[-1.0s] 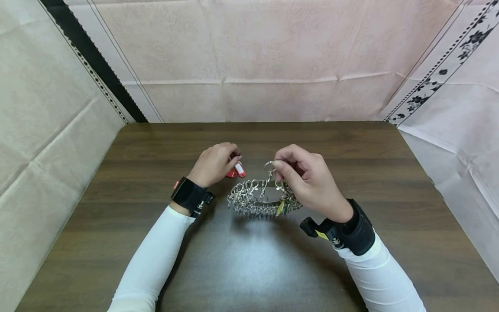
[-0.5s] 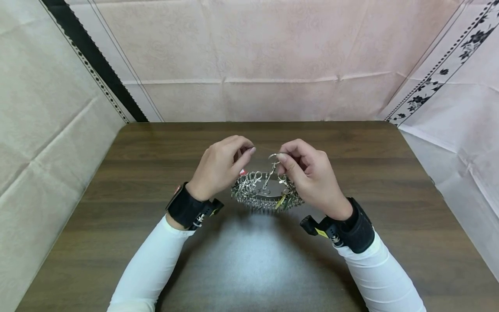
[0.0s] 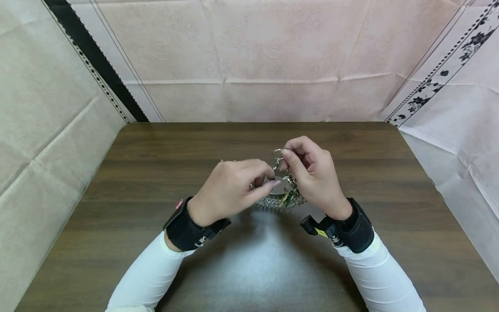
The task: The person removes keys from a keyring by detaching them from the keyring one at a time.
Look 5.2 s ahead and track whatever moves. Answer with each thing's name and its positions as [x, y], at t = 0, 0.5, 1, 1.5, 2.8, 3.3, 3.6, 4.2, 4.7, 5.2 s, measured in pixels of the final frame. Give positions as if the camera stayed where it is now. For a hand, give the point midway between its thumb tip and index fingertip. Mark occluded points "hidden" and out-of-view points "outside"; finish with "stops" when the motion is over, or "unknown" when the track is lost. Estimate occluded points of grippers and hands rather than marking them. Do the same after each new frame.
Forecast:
large metal keyring holder with many small rings: [277, 191] [279, 185] [280, 185] [282, 185] [264, 202] [261, 202] [260, 200] [259, 202] [262, 204] [263, 198]
key with yellow tag: [285, 198] [283, 198] [278, 202] [274, 197] [263, 185] [261, 183] [256, 183] [257, 183] [258, 183] [259, 180]
left hand: [270, 180] [276, 187] [277, 188] [272, 182] [268, 170] [265, 167] stops
right hand: [282, 155] [283, 154] [284, 153] [287, 151] [272, 158] [270, 162] [269, 163] [272, 166] [271, 172] [274, 166]

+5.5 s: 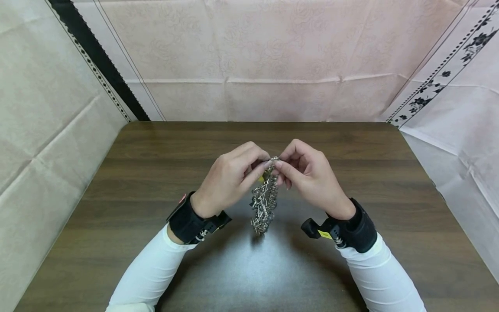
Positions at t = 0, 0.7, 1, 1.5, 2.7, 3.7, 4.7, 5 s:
large metal keyring holder with many small rings: [265, 198] [263, 199] [265, 201] [267, 197] [264, 206] [268, 205] stops
left hand: [267, 164] [266, 163] [267, 163] [267, 165] [265, 166] [271, 178] [264, 172] [263, 167]

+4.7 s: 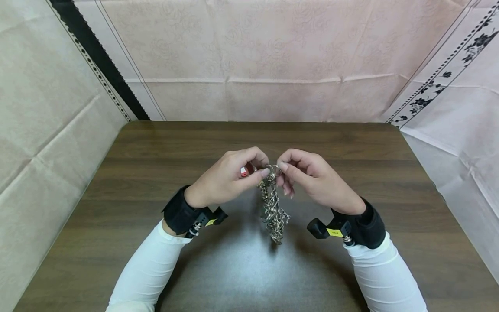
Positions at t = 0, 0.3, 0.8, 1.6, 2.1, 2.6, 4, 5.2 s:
large metal keyring holder with many small rings: [273, 206] [272, 206] [270, 208] [270, 209] [271, 210] [268, 209] [261, 198] [269, 203]
key with yellow tag: [261, 183] [261, 180] [257, 176] [255, 176] [270, 187] [269, 189] [274, 176] [274, 183]
left hand: [265, 172] [264, 167] [263, 167] [268, 174] [267, 170] [264, 172] [253, 162] [259, 164]
right hand: [278, 172] [275, 173] [274, 174] [275, 174] [276, 172] [275, 173] [270, 167] [268, 171]

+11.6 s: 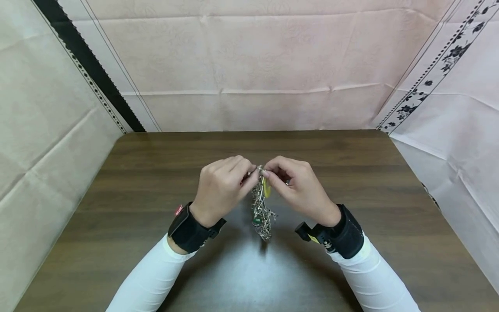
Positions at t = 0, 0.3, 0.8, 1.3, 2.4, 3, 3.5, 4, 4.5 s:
large metal keyring holder with many small rings: [261, 205] [263, 205] [262, 203] [257, 201] [251, 200] [248, 199] [249, 196] stops
key with yellow tag: [267, 188] [268, 187] [268, 187] [262, 186] [287, 176] [288, 177] [289, 178] [290, 179] hidden
left hand: [249, 171] [249, 171] [250, 170] [246, 166] [248, 158] [246, 157] [246, 157] [246, 157] [242, 159]
right hand: [262, 175] [263, 175] [264, 175] [261, 177] [280, 164] [284, 167] [290, 170] [294, 174] [272, 169]

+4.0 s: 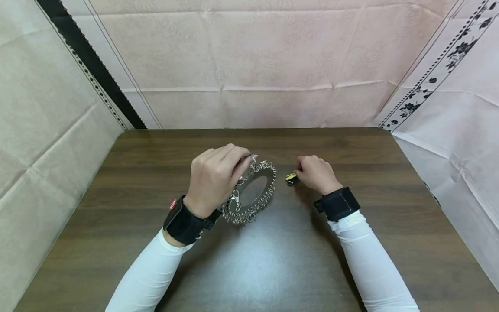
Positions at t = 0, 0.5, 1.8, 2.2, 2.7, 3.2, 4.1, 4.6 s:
large metal keyring holder with many small rings: [249, 192] [250, 192] [252, 198] [252, 191] [247, 193] [249, 192] [269, 208] [261, 202]
left hand: [247, 155] [243, 157] [242, 157] [247, 156] [245, 154] [246, 156] [250, 165] [248, 175]
right hand: [296, 172] [274, 167] [253, 192] [262, 191] [259, 188] [259, 182] [270, 173] [274, 169]

